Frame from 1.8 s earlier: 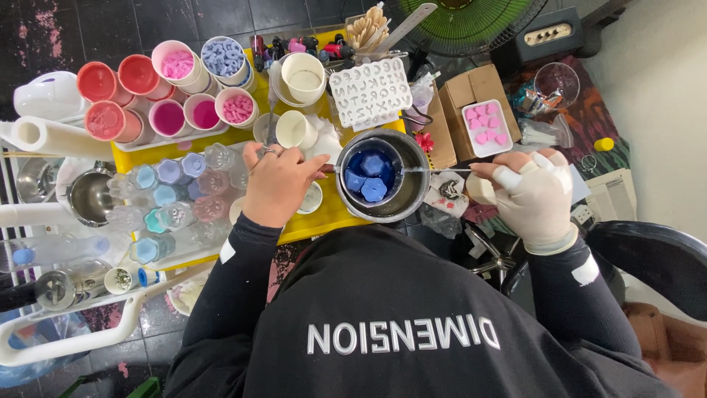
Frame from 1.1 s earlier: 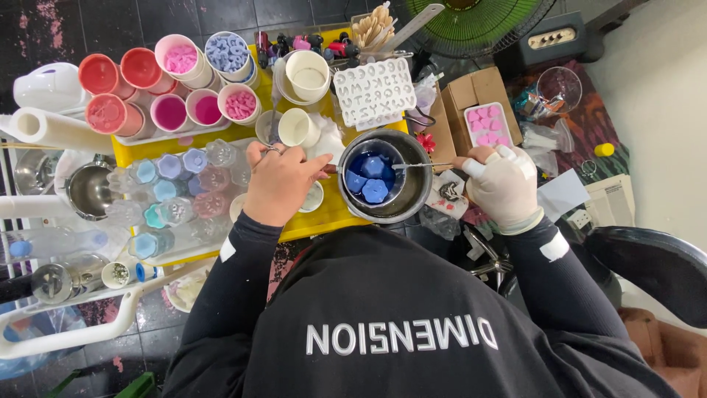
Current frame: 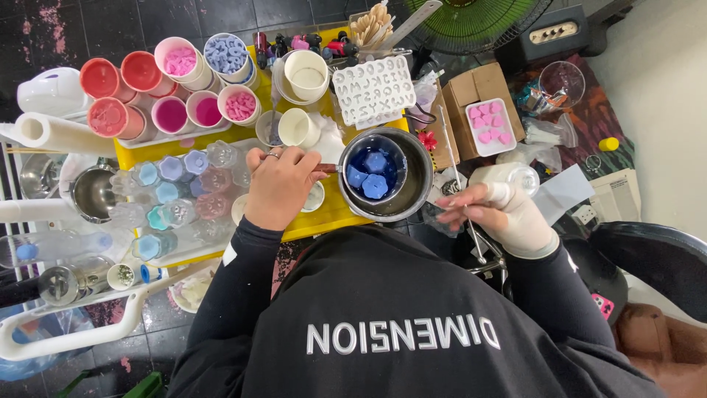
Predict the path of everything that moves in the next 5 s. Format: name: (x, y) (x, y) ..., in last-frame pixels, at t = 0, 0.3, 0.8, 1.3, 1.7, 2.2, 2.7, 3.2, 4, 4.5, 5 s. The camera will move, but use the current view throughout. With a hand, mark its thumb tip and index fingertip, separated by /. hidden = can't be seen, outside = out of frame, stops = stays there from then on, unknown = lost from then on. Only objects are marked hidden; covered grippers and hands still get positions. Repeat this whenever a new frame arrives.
thin metal stirring spoon: (460, 188) (478, 172) (441, 145) (451, 153) (429, 149) (403, 182) (392, 185) (398, 194) (387, 197) (399, 178) (388, 186)
blue hexagonal wax piece: (374, 187) (374, 187) (374, 187) (374, 187) (374, 187) (367, 188) (354, 178) (371, 160) (362, 197) (356, 166) (371, 195)
blue hexagonal wax piece: (356, 177) (356, 177) (356, 177) (356, 177) (356, 177) (354, 172) (362, 161) (356, 180) (359, 177) (363, 189) (366, 172)
blue hexagonal wax piece: (374, 163) (374, 163) (374, 163) (374, 163) (374, 163) (375, 167) (379, 177) (369, 195) (382, 167) (382, 186) (377, 191)
right hand: (468, 210)/(456, 204) (465, 209)/(470, 189) (463, 133)/(454, 142) (443, 148)/(439, 154) (419, 148)/(416, 151) (405, 184)/(408, 182) (394, 188)/(391, 184) (403, 194)/(406, 192) (395, 193)/(387, 193) (403, 186)/(395, 177) (387, 196)/(376, 191)

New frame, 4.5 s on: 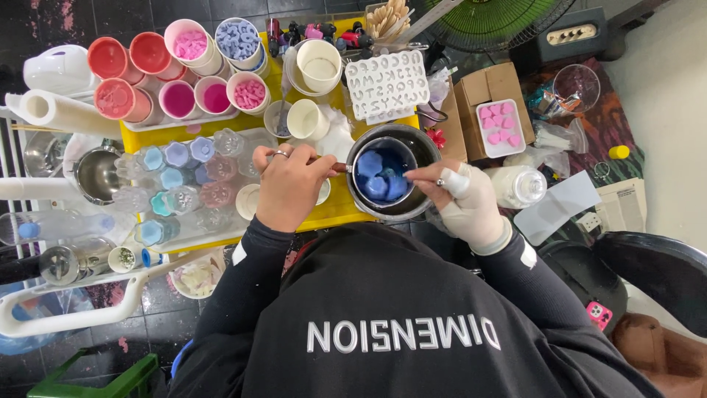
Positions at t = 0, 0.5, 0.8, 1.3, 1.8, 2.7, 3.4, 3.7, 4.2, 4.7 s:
thin metal stirring spoon: (413, 179) (401, 187) (410, 190) (414, 186) (400, 180) (406, 191) (405, 203) (398, 175) (397, 195) (410, 188)
blue hexagonal wax piece: (370, 164) (383, 194) (370, 180) (391, 193) (385, 192) (373, 181) (387, 162) (388, 193) (387, 175) (386, 158)
blue hexagonal wax piece: (376, 188) (380, 171) (382, 160) (371, 181) (375, 174) (382, 160) (370, 176) stops
blue hexagonal wax piece: (395, 186) (390, 191) (386, 194) hidden hidden (385, 196) (376, 194) stops
left hand: (334, 167)/(330, 169) (330, 171)/(334, 167) (333, 170)/(336, 167) (337, 178)/(337, 174) stops
right hand: (417, 187)/(409, 178) (400, 196)/(390, 191) (415, 195)/(403, 187) (424, 188)/(408, 181) (404, 188)/(395, 183) (416, 191)/(406, 189) (408, 202)/(405, 198) (402, 188)/(392, 176) (402, 193)/(391, 192) (422, 177)/(412, 188)

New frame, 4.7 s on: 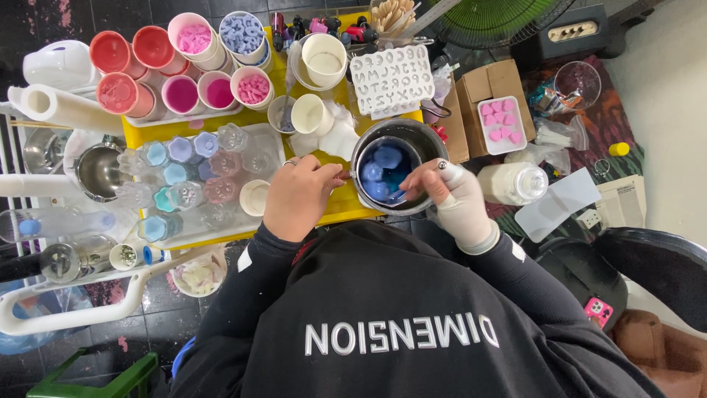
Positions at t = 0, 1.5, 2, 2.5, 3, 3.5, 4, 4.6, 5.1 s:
thin metal stirring spoon: (411, 187) (408, 196) (414, 204) (419, 194) (418, 195) (406, 202) (397, 205) (398, 205) (411, 194)
blue hexagonal wax piece: (388, 157) hidden (392, 161) (372, 176) hidden hidden hidden hidden hidden
blue hexagonal wax piece: (372, 171) hidden (375, 176) (392, 193) hidden hidden hidden hidden hidden
blue hexagonal wax piece: (378, 190) hidden (379, 194) (407, 180) hidden hidden hidden hidden hidden
right hand: (424, 176)/(413, 187) (416, 194)/(397, 190) (445, 193)/(420, 212) (446, 190)/(426, 195) (429, 196)/(416, 191) (416, 200)/(403, 203) (410, 204)/(402, 212) (414, 205)/(405, 210) (434, 188)/(421, 198)

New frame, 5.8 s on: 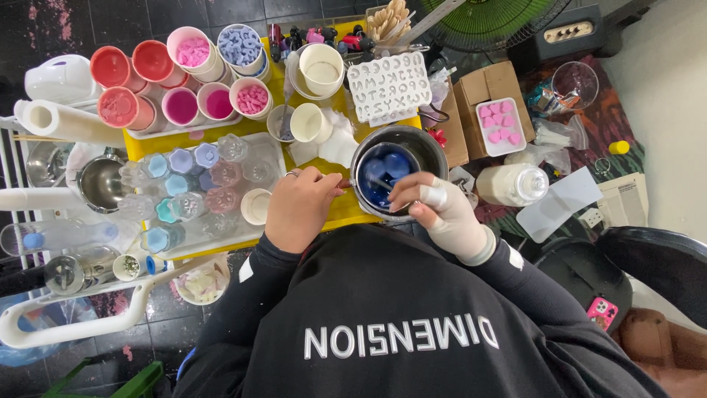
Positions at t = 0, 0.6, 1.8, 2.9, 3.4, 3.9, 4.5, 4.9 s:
thin metal stirring spoon: (404, 205) (440, 162) (443, 158) (443, 163) (433, 164) (427, 171) (420, 172) (429, 174)
blue hexagonal wax piece: hidden (378, 193) (368, 183) stops
left hand: (341, 192)/(337, 181) (339, 191)/(337, 182) (337, 190)/(335, 183) (337, 192)/(336, 177) (368, 175)/(370, 168) (408, 179)/(412, 174) (397, 179)/(391, 177) (394, 182)/(393, 179)
right hand: (413, 205)/(400, 209) (483, 153)/(477, 150) (488, 144)/(492, 131) (508, 146)/(502, 142) (477, 154)/(462, 156) (452, 172)/(443, 172) (453, 173)/(445, 175) (471, 177)/(460, 177)

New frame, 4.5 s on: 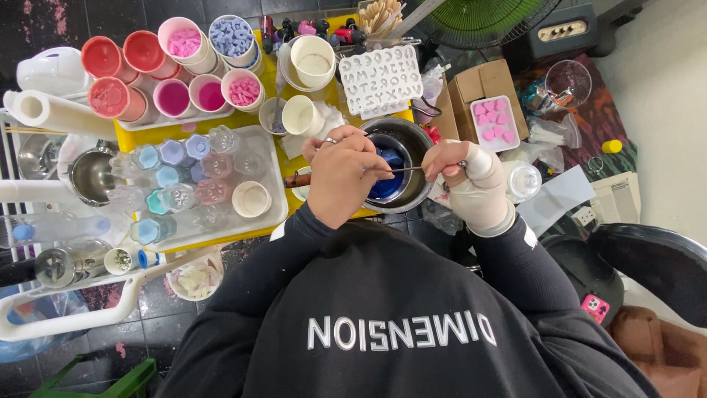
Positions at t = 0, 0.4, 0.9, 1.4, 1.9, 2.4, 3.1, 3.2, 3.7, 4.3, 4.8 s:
thin metal stirring spoon: (411, 169) (420, 171) (430, 171) (416, 167) (417, 165) (417, 167) (420, 166) (420, 168) (422, 169) (422, 169) (427, 172)
left hand: (389, 176)/(383, 174) (386, 179)/(385, 177) (380, 188)/(378, 163) (358, 219)/(363, 187) (343, 210)/(348, 193) (360, 196)/(335, 157) (360, 199)/(327, 112) (358, 199)/(332, 109) (367, 225)/(314, 114) (352, 197)/(342, 182) (371, 178)/(373, 179)
right hand: (443, 170)/(436, 171) (462, 173)/(451, 173) (467, 173)/(457, 173) (435, 161)/(432, 166) (438, 158)/(434, 165) (436, 161)/(433, 169) (438, 163)/(435, 167) (439, 163)/(436, 168) (441, 165)/(439, 171) (447, 166)/(442, 167) (454, 170)/(445, 174)

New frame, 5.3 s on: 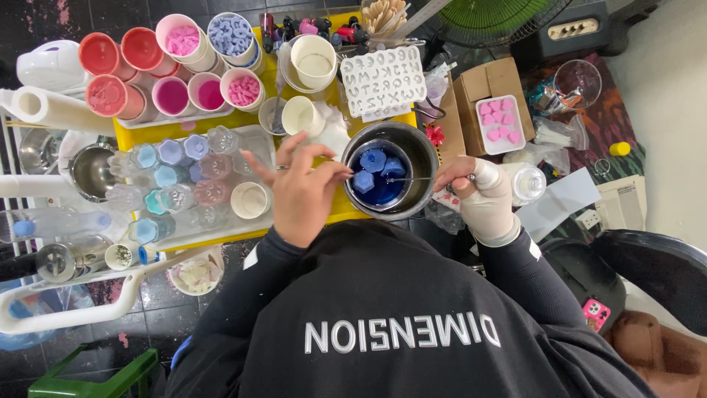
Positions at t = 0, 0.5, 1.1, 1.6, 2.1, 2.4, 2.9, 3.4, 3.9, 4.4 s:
thin metal stirring spoon: (428, 178) (414, 188) (426, 178) (424, 176) (423, 177) (427, 182) (394, 187) (417, 201) (424, 200) (428, 200)
left hand: (352, 175)/(348, 175) (338, 182)/(341, 179) (367, 219)/(372, 186) (361, 229)/(366, 193) (348, 228)/(355, 190) (334, 188)/(328, 149) (331, 178)/(329, 157) (335, 173)/(330, 161) (360, 184)/(351, 165) (374, 181)/(372, 175)
right hand: (453, 182)/(445, 183) (432, 200)/(427, 197) (447, 198)/(439, 189) (442, 193)/(437, 186) (438, 195)/(436, 187) (450, 198)/(441, 192) (396, 206)/(397, 201) (424, 195)/(429, 195) (430, 198)/(431, 196) (437, 201)/(437, 200)

